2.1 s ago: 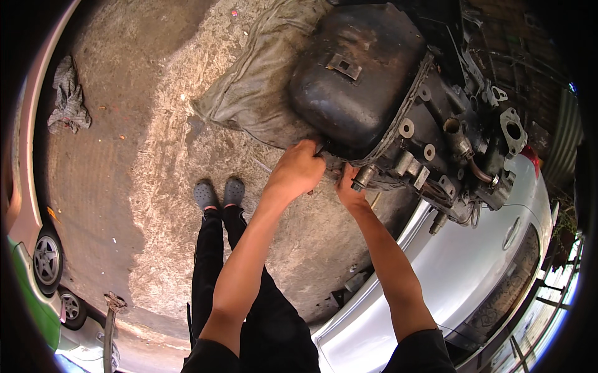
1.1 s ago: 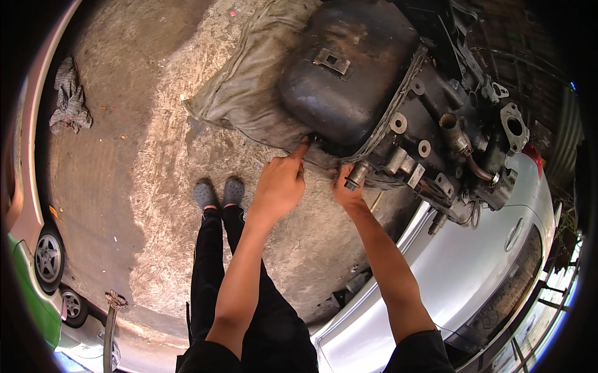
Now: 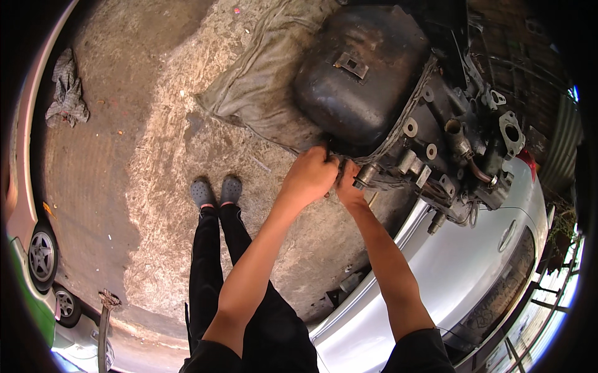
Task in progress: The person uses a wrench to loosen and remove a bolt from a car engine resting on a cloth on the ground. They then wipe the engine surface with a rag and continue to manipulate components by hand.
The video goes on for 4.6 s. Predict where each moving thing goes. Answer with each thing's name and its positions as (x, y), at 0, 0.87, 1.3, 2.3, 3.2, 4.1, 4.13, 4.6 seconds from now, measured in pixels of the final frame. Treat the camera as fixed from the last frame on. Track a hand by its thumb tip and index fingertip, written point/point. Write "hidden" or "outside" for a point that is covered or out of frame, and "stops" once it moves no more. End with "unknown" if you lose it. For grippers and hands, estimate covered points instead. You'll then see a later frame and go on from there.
metal wrench: (328, 157) (316, 153) (316, 152) (318, 152) (310, 146) (313, 153) stops
left hand: (328, 159)/(322, 147) (307, 165)/(319, 137) (311, 162)/(318, 140) (313, 160)/(312, 144) (299, 165)/(307, 134) (293, 169)/(316, 140) (294, 170)/(317, 140) (298, 169)/(319, 142)

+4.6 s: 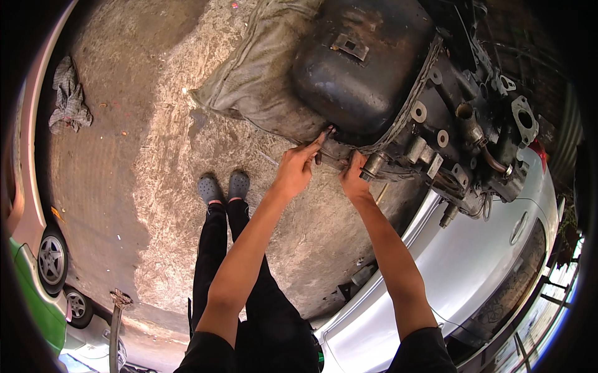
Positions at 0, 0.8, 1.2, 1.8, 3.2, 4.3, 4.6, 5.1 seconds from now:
left hand: (304, 162)/(324, 132) (321, 150)/(326, 141) (311, 165)/(314, 135) (313, 150)/(318, 130) (310, 158)/(311, 132) (324, 161)/(324, 144) (329, 130)/(332, 141) (305, 154)/(316, 141)
right hand: (346, 164)/(352, 145) (344, 168)/(349, 155) (347, 164)/(350, 155) (347, 163)/(353, 146) (348, 163)/(349, 159) (345, 163)/(350, 150) (344, 167)/(349, 149) (347, 160)/(346, 153)

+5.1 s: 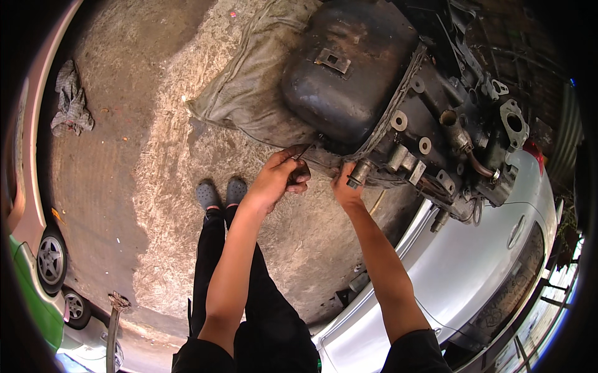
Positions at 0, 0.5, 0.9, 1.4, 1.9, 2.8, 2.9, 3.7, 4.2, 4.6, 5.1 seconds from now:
metal wrench: (303, 154) (301, 143) (306, 152) (311, 147) (305, 148) (310, 245) (317, 268) (421, 297) (452, 263) (485, 225) (495, 195)
small dark bolt: hidden hidden (315, 138) (318, 137) (313, 139) (328, 239) (336, 264) (424, 296) (451, 265) (483, 229) (493, 198)
left hand: (296, 162)/(308, 149) (301, 162)/(295, 143) (315, 149)/(315, 140) (316, 145)/(313, 128) (313, 145)/(310, 140) (327, 248)/(321, 244) (335, 272)/(325, 269) (422, 302)/(420, 296) (451, 270)/(447, 266) (483, 234)/(478, 233) (494, 204)/(491, 199)
right hand: (341, 168)/(340, 161) (339, 169)/(340, 161) (336, 174)/(343, 156) (336, 175)/(340, 161) (334, 176)/(336, 159) (346, 259)/(353, 250) (345, 289)/(350, 279) (423, 300)/(422, 294) (445, 270)/(444, 266) (476, 238)/(475, 237) (488, 204)/(487, 203)

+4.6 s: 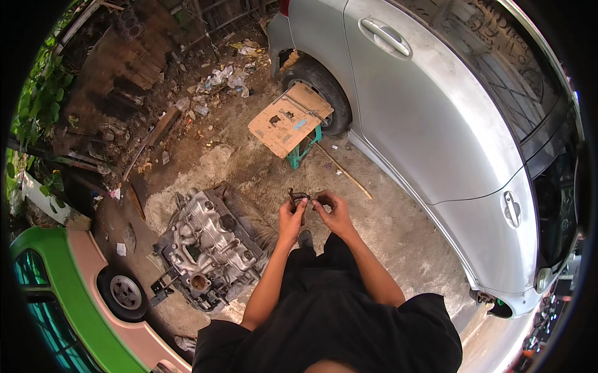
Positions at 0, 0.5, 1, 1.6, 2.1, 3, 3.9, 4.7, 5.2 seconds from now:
metal wrench: (292, 200) (288, 146) (274, 114) (280, 119) (279, 120) (279, 152) (255, 306) (210, 352) (173, 338)
small dark bolt: (302, 196) (294, 143) (282, 111) (285, 118) (287, 117) hidden hidden hidden hidden
left hand: (306, 199)/(305, 204) (300, 143)/(298, 144) (287, 111)/(284, 111) (284, 119)/(280, 119) (282, 117)/(281, 120) (278, 146)/(272, 146) (250, 301)/(242, 298) (203, 349)/(200, 347) (169, 337)/(162, 332)
right hand: (314, 203)/(316, 200) (303, 149)/(305, 147) (305, 113)/(306, 111) (301, 127)/(301, 124) (300, 123)/(301, 121) (308, 148)/(307, 148) (274, 267)/(272, 267) (219, 317)/(219, 317) (182, 341)/(182, 335)

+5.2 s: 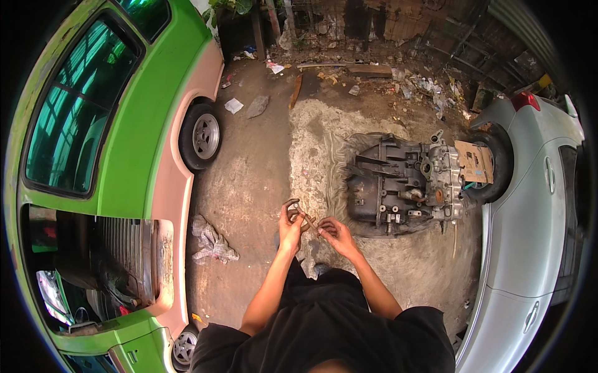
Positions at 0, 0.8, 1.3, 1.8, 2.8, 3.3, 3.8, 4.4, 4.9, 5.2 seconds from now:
metal wrench: (306, 218) (306, 176) (314, 133) (345, 134) (362, 167) (362, 171) (362, 170) (370, 167) stops
left hand: (303, 213)/(296, 202) (303, 166)/(305, 163) (315, 125)/(318, 125) (356, 117)/(356, 122) (394, 133)/(391, 138) (401, 155)/(398, 159) (387, 162)/(389, 169) (386, 164)/(391, 171) (389, 162)/(394, 168) (392, 161)/(395, 166)
right hand: (319, 230)/(320, 224) (305, 182)/(305, 187) (313, 138)/(310, 138) (345, 136)/(343, 134) (365, 172)/(367, 173) (364, 173)/(364, 168) (366, 168)/(363, 176) (371, 164)/(373, 171) (376, 164)/(371, 170) (375, 165)/(370, 168)

